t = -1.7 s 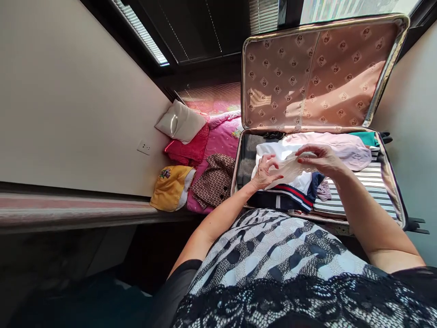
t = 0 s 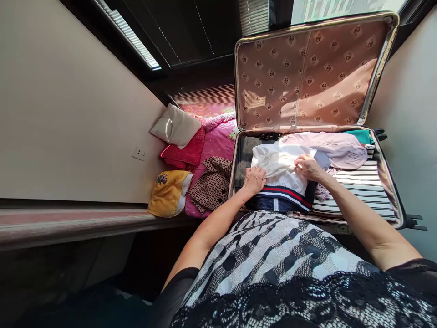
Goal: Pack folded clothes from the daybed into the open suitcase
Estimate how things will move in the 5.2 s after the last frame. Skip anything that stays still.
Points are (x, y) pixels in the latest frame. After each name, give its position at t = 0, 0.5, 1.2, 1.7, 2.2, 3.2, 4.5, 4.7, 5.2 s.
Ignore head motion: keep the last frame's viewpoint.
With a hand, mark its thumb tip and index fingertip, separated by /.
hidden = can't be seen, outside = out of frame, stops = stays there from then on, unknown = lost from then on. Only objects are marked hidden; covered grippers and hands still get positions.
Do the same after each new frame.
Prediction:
small cream socks: (279, 167) (275, 171) (278, 171) (273, 178) (266, 182) (267, 170) (263, 177) (265, 184) (267, 173)
left hand: (265, 180)/(265, 176) (256, 173)/(252, 172) (280, 180)/(276, 179) (280, 176)/(275, 171) (272, 177)/(273, 176) (269, 180)/(265, 180) (267, 168)/(258, 169) (268, 170)/(259, 170) (272, 181)/(261, 180)
right hand: (295, 170)/(297, 167) (294, 155)/(297, 157) (287, 159)/(290, 157) (275, 171)/(278, 167) (274, 180)/(267, 179) (269, 166)/(277, 165) (269, 192)/(271, 192) (267, 191)/(268, 190) (269, 169)/(269, 166)

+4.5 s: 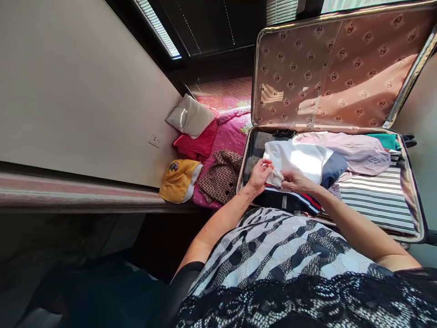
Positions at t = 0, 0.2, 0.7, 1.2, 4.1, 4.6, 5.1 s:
small cream socks: (274, 173) (276, 180) (279, 169) (275, 170) (245, 191) stops
beige and brown patterned garment: (221, 177) (221, 177) (221, 177) (221, 177) (202, 167) (269, 127) (352, 185)
left hand: (280, 164)/(269, 165) (281, 166)/(271, 166) (283, 178)/(271, 176) (267, 165)/(262, 167) unknown
right hand: (279, 189)/(281, 189) (277, 187)/(278, 187) (282, 166)/(281, 163) (270, 170)/(275, 169) (213, 170)/(213, 167) (297, 138)/(285, 120) (388, 185)/(387, 175)

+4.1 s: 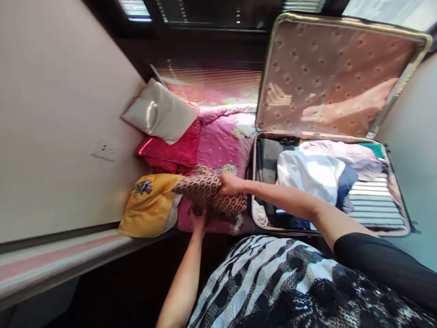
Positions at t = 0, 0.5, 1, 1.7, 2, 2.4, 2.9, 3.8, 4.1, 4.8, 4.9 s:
beige and brown patterned garment: (210, 192) outside (364, 194) (350, 182) (350, 182) (355, 185) (429, 192) (359, 181) (357, 182) (355, 178) (361, 177)
right hand: (221, 192)/(217, 187) (434, 184)/(388, 151) (384, 190)/(377, 180) (353, 167)/(350, 158) (360, 166)/(360, 157) (366, 174)/(376, 170) outside (340, 208)/(342, 189) (344, 215)/(342, 194) (348, 172)/(349, 162) (346, 168)/(348, 156)

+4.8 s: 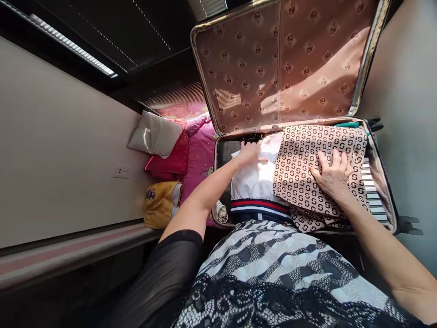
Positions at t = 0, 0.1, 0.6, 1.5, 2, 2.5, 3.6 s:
white garment with navy and red striped hem: (255, 178) (255, 178) (252, 168) (252, 164) (247, 168) (245, 172) (248, 169)
left hand: (268, 161)/(263, 144) (262, 167)/(259, 154) (255, 145)/(245, 130) (259, 198)/(255, 174) (256, 202)/(261, 182) (250, 186)/(246, 169) (244, 152)/(236, 138)
right hand: (311, 165)/(318, 152) (304, 162)/(311, 145) (293, 175)/(295, 157) (287, 187)/(284, 171) (270, 207)/(264, 183) (272, 190)/(272, 190) (270, 213)/(258, 200)

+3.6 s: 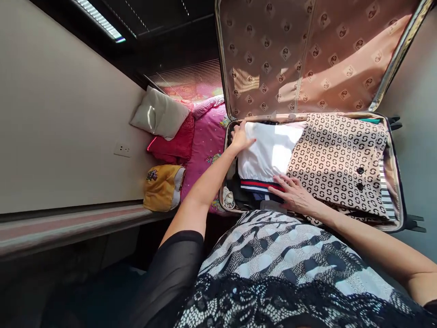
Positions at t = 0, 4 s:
white garment with navy and red striped hem: (265, 155) (257, 234)

